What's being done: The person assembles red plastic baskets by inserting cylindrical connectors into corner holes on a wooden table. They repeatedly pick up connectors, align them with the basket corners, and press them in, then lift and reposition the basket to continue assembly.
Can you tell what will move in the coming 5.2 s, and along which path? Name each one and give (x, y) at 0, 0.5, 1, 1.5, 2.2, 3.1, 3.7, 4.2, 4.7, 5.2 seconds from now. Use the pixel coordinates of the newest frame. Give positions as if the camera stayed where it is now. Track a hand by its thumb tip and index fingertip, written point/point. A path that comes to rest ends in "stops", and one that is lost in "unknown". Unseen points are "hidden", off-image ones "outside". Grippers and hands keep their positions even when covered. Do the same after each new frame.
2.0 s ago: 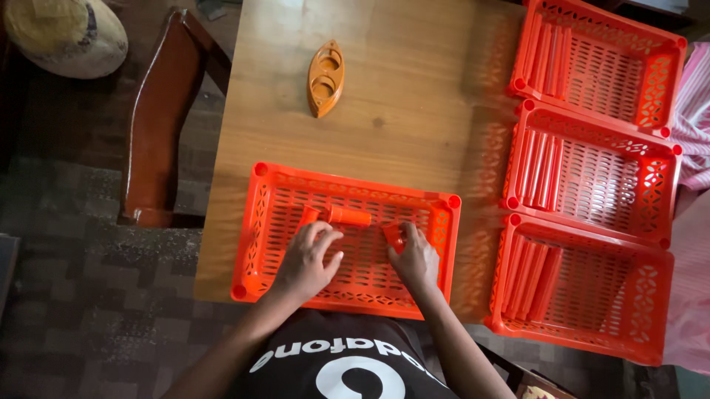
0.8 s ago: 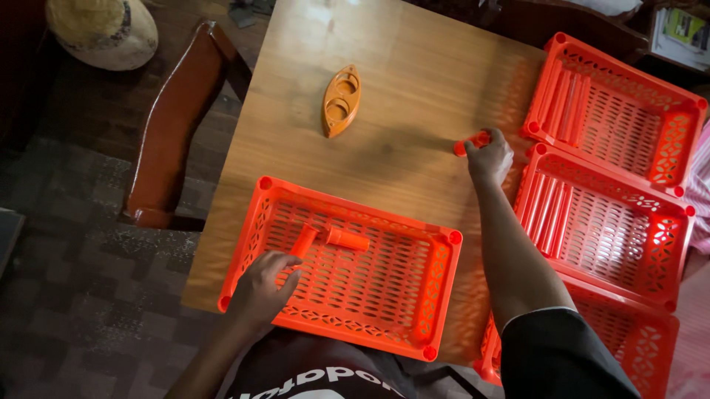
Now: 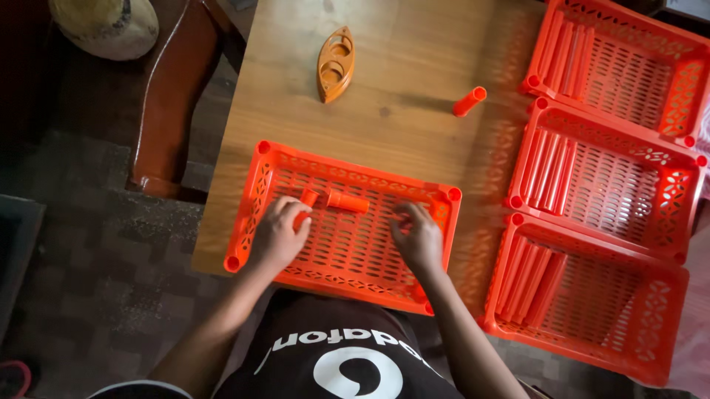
red plastic basket: (344, 228) (344, 228) (344, 228) (350, 266) (350, 284) (338, 297) stops
red cylindrical connector: (304, 207) (301, 223) (294, 227) (277, 223) (276, 238) (317, 177) (324, 176) (334, 181) stops
red cylindrical connector: (347, 203) (347, 220) (465, 228) (460, 255) (453, 273) (453, 206) (449, 212) (450, 211) (453, 211) (460, 215)
left hand: (307, 220)/(305, 211) (305, 233)/(296, 210) (301, 233)/(291, 216) (287, 230)/(268, 213) (285, 250)/(270, 231) (317, 182)/(313, 169) (329, 197)/(320, 161) (350, 297)/(350, 293) (344, 305)/(343, 302) (280, 271)/(277, 264)
right hand: (392, 221)/(396, 210) (354, 232)/(361, 213) (464, 244)/(468, 230) (455, 270)/(459, 258) (445, 290)/(456, 282) (453, 212)/(467, 196) (449, 215)/(460, 200) (447, 215)/(462, 202) (448, 214)/(463, 202) (458, 264)/(477, 254)

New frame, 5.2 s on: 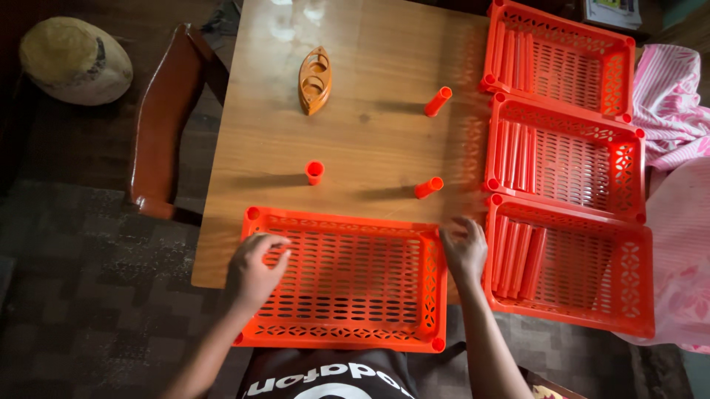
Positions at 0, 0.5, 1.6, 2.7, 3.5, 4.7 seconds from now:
red plastic basket: (343, 279) (347, 284) (364, 210) (383, 110) (378, 117) (356, 121)
left hand: (287, 250)/(283, 242) (258, 268)/(235, 247) (225, 192)/(225, 160) (290, 73)/(289, 67) (297, 80)/(296, 76) (270, 212)/(265, 206)
right hand: (442, 229)/(457, 219) (449, 280)/(452, 279) (508, 231)/(505, 221) (497, 143)/(497, 125) (487, 147)/(485, 134) (374, 193)/(377, 191)

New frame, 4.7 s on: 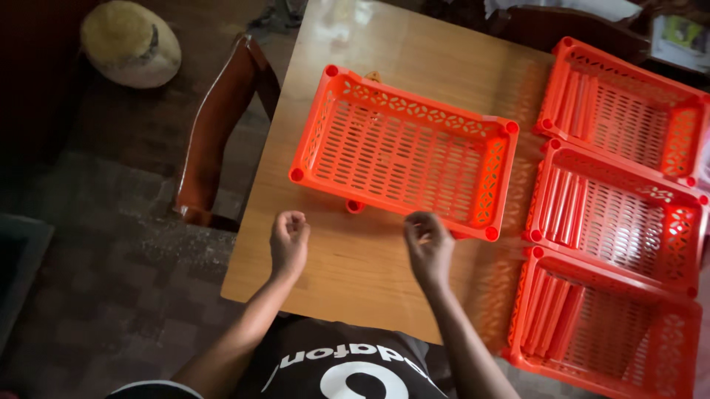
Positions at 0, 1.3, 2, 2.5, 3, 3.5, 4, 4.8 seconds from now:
red plastic basket: (405, 154) (405, 154) (405, 154) (405, 154) (405, 154) (399, 143) (390, 145) (387, 147)
red cylindrical connector: (354, 206) (322, 242) (293, 234) (251, 193) (252, 176) (265, 175) (267, 171) (278, 172)
left hand: (305, 224)/(302, 218) (303, 262)/(297, 237) (278, 244)/(278, 214) (218, 195)/(223, 166) (228, 175)/(226, 157) (246, 169)/(248, 152) (249, 166)/(253, 153) (263, 171)/(264, 158)
right hand: (409, 223)/(412, 221) (321, 247)/(335, 229) (306, 240)/(299, 236) (236, 208)/(241, 200) (282, 187)/(302, 182) (267, 172)/(276, 149) (264, 166)/(266, 154) (262, 169)/(263, 161)

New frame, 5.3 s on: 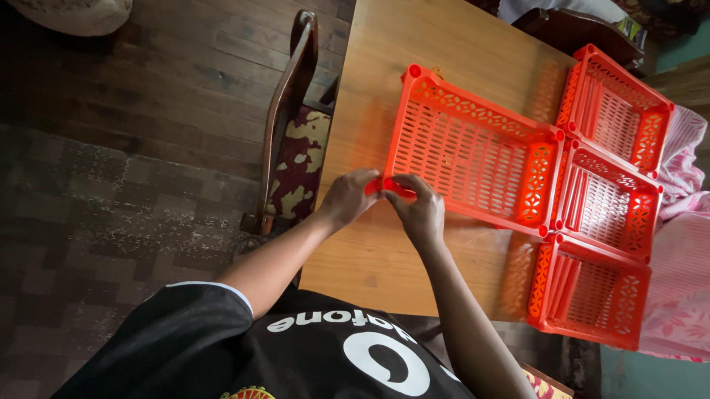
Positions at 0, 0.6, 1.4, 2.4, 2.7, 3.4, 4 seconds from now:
left hand: (386, 193)/(379, 180) (385, 192)/(378, 180) (387, 190)/(376, 182) (384, 188)/(375, 178) (386, 188)/(377, 177) (386, 184)/(376, 172) (378, 219)/(374, 194)
right hand: (387, 192)/(395, 180) (387, 192)/(397, 178) (384, 190)/(399, 179) (381, 186)/(395, 179) (382, 186)/(394, 178) (379, 184)/(392, 175) (399, 201)/(412, 190)

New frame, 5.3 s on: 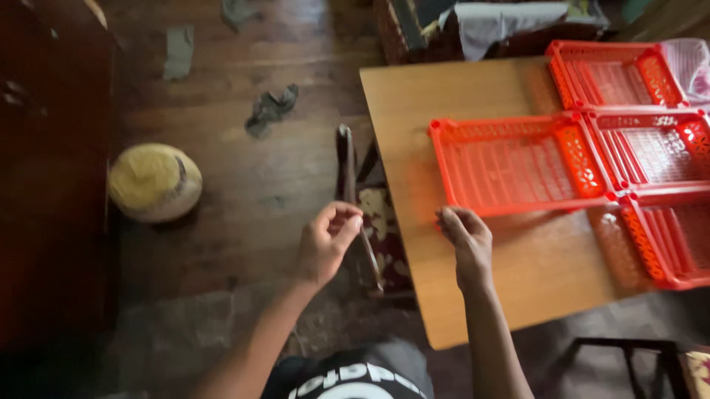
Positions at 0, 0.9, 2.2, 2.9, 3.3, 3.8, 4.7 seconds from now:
left hand: (358, 220)/(359, 217) (294, 40)/(297, 42) outside outside outside outside (511, 27)/(508, 36)
right hand: (448, 213)/(445, 212) (379, 66)/(376, 67) outside outside outside (450, 13)/(450, 18) (488, 38)/(487, 41)

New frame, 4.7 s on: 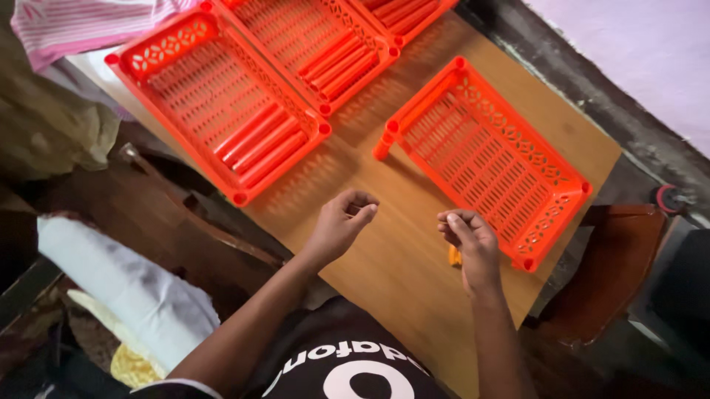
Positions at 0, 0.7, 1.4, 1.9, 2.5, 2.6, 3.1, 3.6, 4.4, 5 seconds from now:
red plastic basket: (488, 164) (486, 154) (476, 145) (465, 133) stops
left hand: (373, 204)/(372, 201) (390, 154)/(383, 123) (377, 143)/(375, 127) (377, 147)/(375, 132) (378, 145)/(376, 129) (378, 144)/(376, 129) (376, 146)/(376, 131) (374, 147)/(377, 124) (382, 143)/(377, 130) (383, 143)/(381, 124)
right hand: (455, 217)/(449, 215) (426, 174)/(436, 146) (426, 178)/(424, 156) (396, 152)/(406, 121) (378, 139)/(380, 113) (378, 138)/(381, 114) stops

